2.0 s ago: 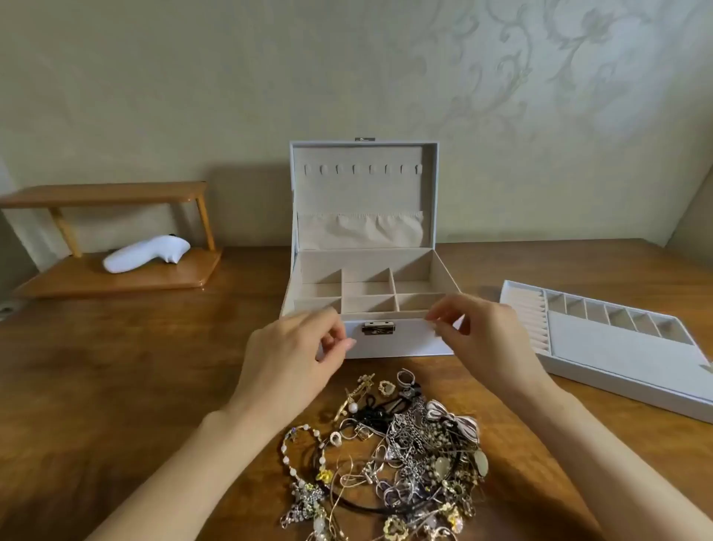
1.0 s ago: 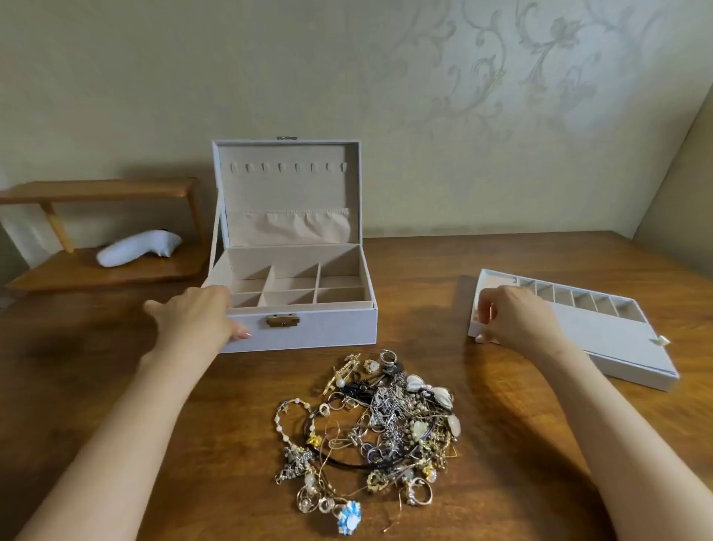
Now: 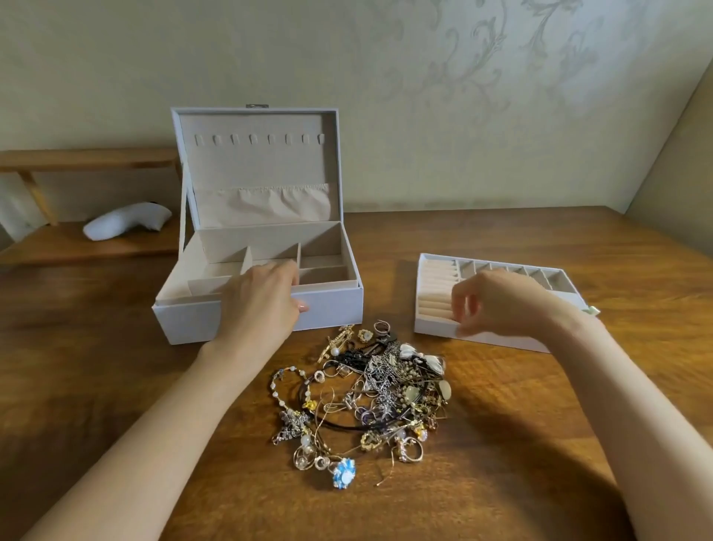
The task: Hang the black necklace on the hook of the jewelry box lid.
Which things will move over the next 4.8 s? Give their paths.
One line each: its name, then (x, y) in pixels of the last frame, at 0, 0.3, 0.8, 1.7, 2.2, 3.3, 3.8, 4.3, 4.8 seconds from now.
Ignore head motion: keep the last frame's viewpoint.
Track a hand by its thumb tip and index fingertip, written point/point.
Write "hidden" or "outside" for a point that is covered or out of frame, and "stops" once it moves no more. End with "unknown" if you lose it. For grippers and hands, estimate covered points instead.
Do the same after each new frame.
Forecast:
white divided jewelry tray: (504, 303) (520, 318) (497, 338) (521, 324) stops
black cord necklace with silver bow pendant: (416, 366) (416, 366) (395, 342) (437, 229) (531, 216) (426, 313) (426, 284) (428, 284) (327, 256)
left hand: (306, 296)/(293, 283) (396, 332)/(385, 322) (395, 339)/(403, 330) (363, 275)/(381, 291) (381, 337)/(385, 340) (383, 350)/(373, 339) (395, 301)/(392, 307) (388, 286)/(394, 279) (272, 255)/(268, 260)
right hand: (452, 333)/(454, 322) (504, 369)/(499, 356) (458, 370)/(456, 359) (487, 199)/(479, 186) (540, 188)/(544, 160) (399, 256)/(397, 288) (425, 228)/(413, 255) (426, 227)/(405, 251) (339, 251)/(334, 243)

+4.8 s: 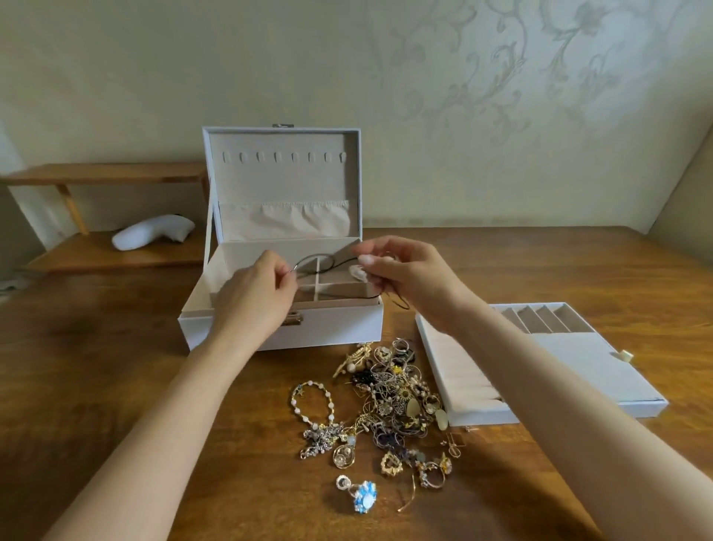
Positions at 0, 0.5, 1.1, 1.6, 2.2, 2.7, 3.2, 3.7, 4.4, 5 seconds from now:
white jewelry box with hinged lid: (284, 248) (288, 249) (333, 274) (355, 294) stops
black cord necklace with silver bow pendant: (348, 271) (324, 293) (394, 326) (383, 269) (298, 284) (309, 255) (309, 255) (307, 263) (317, 273) (323, 281)
left hand: (294, 269)/(289, 273) (317, 290)/(316, 294) (388, 328)/(381, 335) (338, 235)/(335, 246) (297, 199)/(295, 203) (279, 168)/(292, 180) (289, 168)/(287, 190) (276, 163)/(276, 174) (321, 197)/(318, 218) (319, 202)/(342, 221)
right hand: (361, 267)/(355, 259) (342, 293)/(330, 296) (409, 324)/(395, 330) (409, 269)/(405, 261) (301, 295)/(306, 280) (319, 170)/(321, 160) (338, 150)/(337, 173) (309, 186)/(309, 205) (359, 200)/(355, 213) (353, 231)/(348, 230)

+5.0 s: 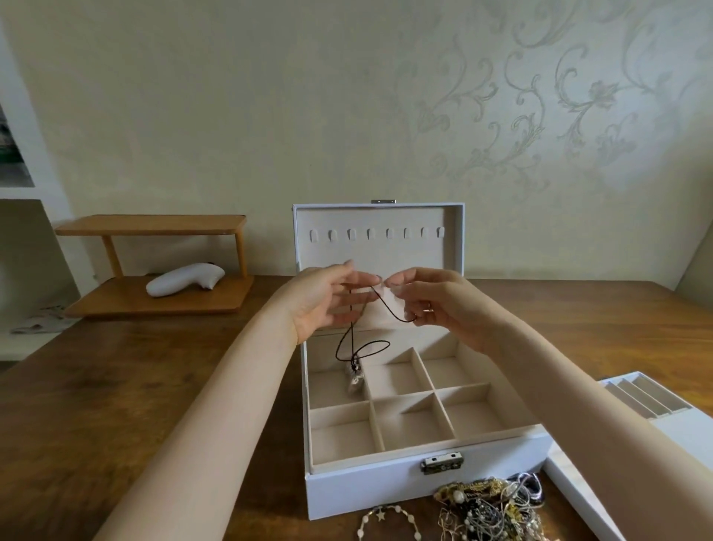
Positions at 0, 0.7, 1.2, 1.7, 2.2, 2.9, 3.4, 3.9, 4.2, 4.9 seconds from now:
black cord necklace with silver bow pendant: (361, 344) (363, 358) (382, 370) (363, 350) (364, 339) (346, 308) (333, 290) (330, 288) (323, 297) (321, 301)
left hand: (359, 265)/(381, 283) (360, 313)/(354, 308) (360, 347)/(363, 331) (364, 296)/(357, 285) (352, 271)/(348, 262) (334, 236)/(329, 237) (310, 227)/(302, 233) (308, 218)/(284, 201) (307, 227)/(294, 218) (309, 232)/(295, 222)
right hand: (393, 294)/(387, 293) (411, 302)/(400, 294) (414, 330)/(405, 328) (371, 294)/(366, 302) (363, 282)/(367, 286) (341, 247)/(340, 243) (333, 232)/(331, 234) (338, 245)/(336, 240) (338, 258)/(337, 255) (329, 279)/(334, 282)

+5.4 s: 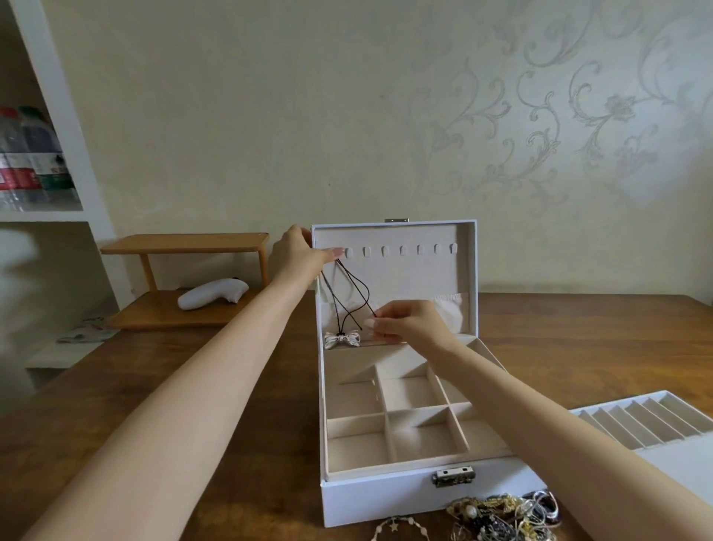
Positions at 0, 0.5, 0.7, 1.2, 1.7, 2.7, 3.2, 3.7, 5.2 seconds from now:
black cord necklace with silver bow pendant: (345, 312) (344, 314) (344, 313) (343, 313) (345, 306) (342, 294) (342, 295) (341, 303) (340, 293)
right hand: (365, 326)/(369, 325) (363, 333)/(361, 334) (352, 345)/(352, 354) (344, 318)/(346, 325) (357, 339)/(363, 344) (349, 339)/(347, 333) (341, 324)/(343, 329) (366, 371)/(373, 380) (337, 322)/(338, 328)

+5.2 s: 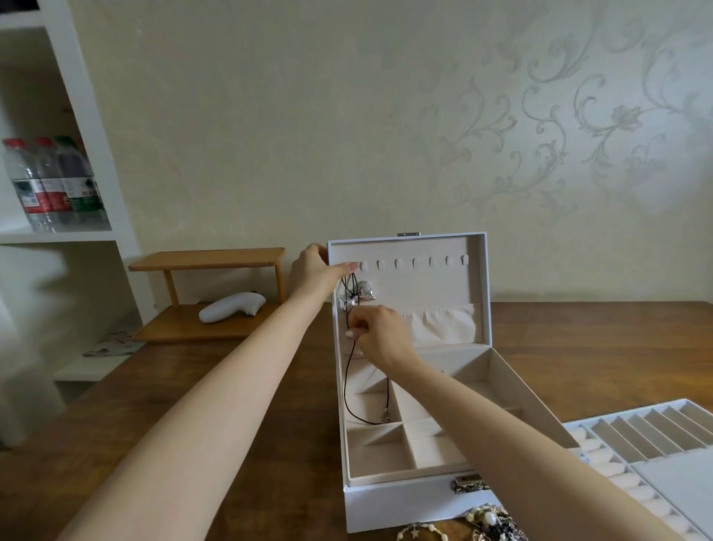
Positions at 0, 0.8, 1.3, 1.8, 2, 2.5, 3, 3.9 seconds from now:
black cord necklace with silver bow pendant: (356, 303) (357, 299) (356, 299) (353, 302) (354, 297) (353, 299) (358, 303) (358, 288)
left hand: (357, 262)/(333, 256) (357, 262)/(332, 256) (357, 261)/(333, 254) (361, 275)/(336, 263) (363, 294)/(340, 272) (361, 280)/(334, 273) (324, 314)/(333, 306) (356, 351)/(364, 336)
right hand: (354, 332)/(355, 337) (359, 308)/(374, 304) (370, 326)/(375, 327) (364, 332)/(366, 336) (355, 334)/(361, 336) (339, 340)/(343, 335) (362, 345)/(364, 343) (385, 321)/(385, 325)

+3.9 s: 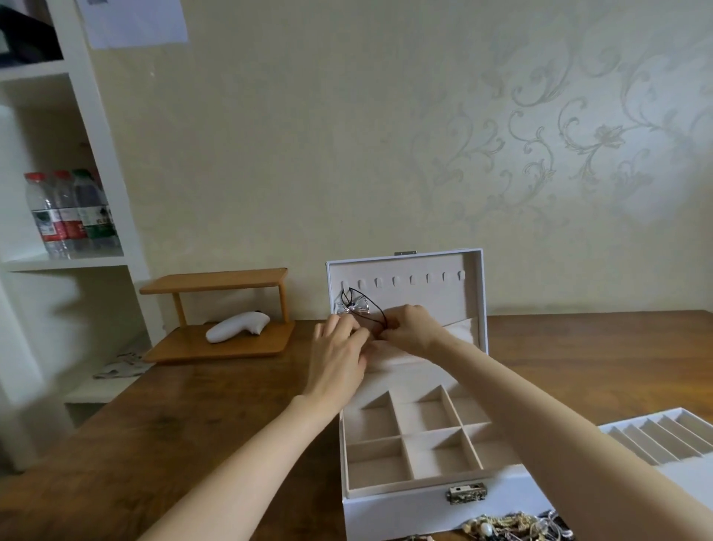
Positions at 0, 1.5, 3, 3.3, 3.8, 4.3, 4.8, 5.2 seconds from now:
left hand: (356, 367)/(363, 352) (342, 358)/(361, 335) (359, 335)/(328, 321) (357, 339)/(338, 327) (356, 342)/(337, 327) (363, 343)/(338, 325) stops
right hand: (383, 337)/(383, 341) (366, 339)/(362, 345) (362, 344)/(356, 346) (357, 339)/(361, 353) (372, 373)/(367, 343) (375, 370)/(355, 357) (360, 370)/(350, 371) (444, 371)/(430, 373)

